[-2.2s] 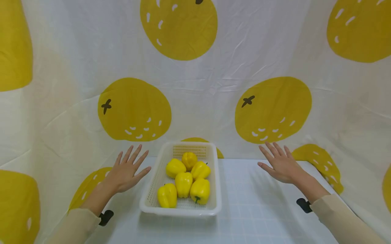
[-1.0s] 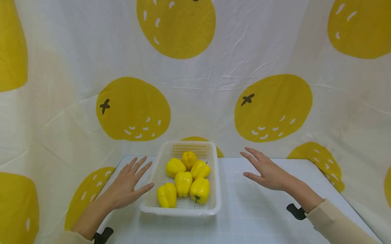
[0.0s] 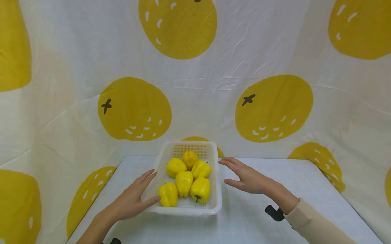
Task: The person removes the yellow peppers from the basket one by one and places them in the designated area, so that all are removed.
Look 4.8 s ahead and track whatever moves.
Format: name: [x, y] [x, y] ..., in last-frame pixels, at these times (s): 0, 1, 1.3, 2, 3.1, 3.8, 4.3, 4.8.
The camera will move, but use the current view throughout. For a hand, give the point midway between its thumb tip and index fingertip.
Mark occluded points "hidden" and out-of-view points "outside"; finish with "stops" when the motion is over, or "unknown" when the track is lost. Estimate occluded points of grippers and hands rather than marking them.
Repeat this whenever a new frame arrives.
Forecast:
yellow bell pepper: [201, 190] [201, 190] [200, 190] [199, 195] [195, 185] [204, 167] [218, 164] [227, 162]
right hand: [220, 174] [202, 186] [198, 190] [198, 196] [196, 185] [207, 164] [218, 158] [229, 156]

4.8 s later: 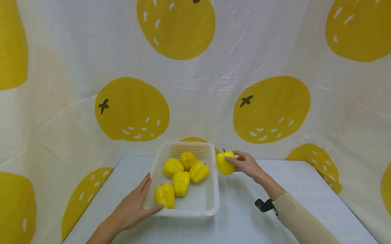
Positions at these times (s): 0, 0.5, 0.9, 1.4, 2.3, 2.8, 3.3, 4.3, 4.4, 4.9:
right hand: [227, 157] [231, 161] [231, 162] [233, 163] [234, 162] [237, 163] [238, 163] [212, 173] [209, 174] [192, 181]

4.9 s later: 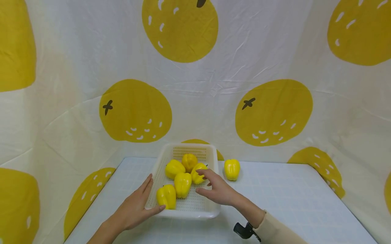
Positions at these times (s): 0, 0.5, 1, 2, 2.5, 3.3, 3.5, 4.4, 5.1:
yellow bell pepper: [166, 197] [166, 197] [166, 197] [165, 198] [164, 199] [170, 192] [175, 190] [202, 176] [219, 171]
right hand: [194, 182] [178, 191] [167, 196] [161, 197] [162, 198] [170, 187] [174, 184] [201, 170] [218, 166]

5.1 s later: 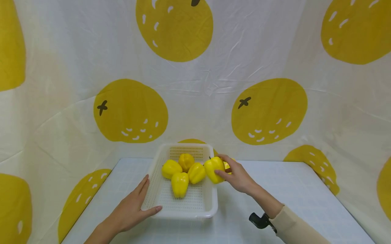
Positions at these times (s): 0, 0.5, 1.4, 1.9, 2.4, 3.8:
yellow bell pepper: [215, 170] [231, 167] [249, 163] [248, 167] stops
right hand: [215, 165] [232, 162] [251, 159] [250, 163] stops

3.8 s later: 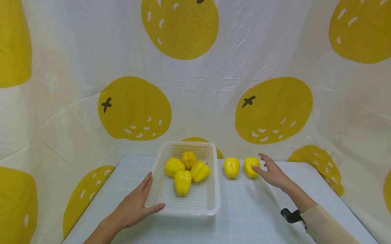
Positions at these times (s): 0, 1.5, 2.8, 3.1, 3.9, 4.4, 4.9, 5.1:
yellow bell pepper: [183, 182] [183, 182] [183, 182] [181, 181] [178, 192] [177, 194] [176, 197] [176, 198]
right hand: [256, 162] [212, 176] [177, 183] [176, 183] [173, 194] [173, 197] [171, 192] [173, 192]

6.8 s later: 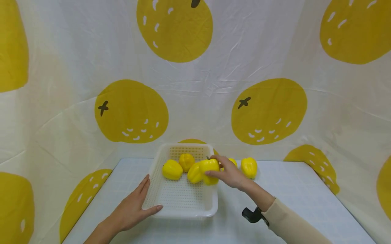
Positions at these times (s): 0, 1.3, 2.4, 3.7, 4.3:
yellow bell pepper: [210, 171] [256, 163] [270, 167] stops
right hand: [206, 167] [255, 158] [274, 163] stops

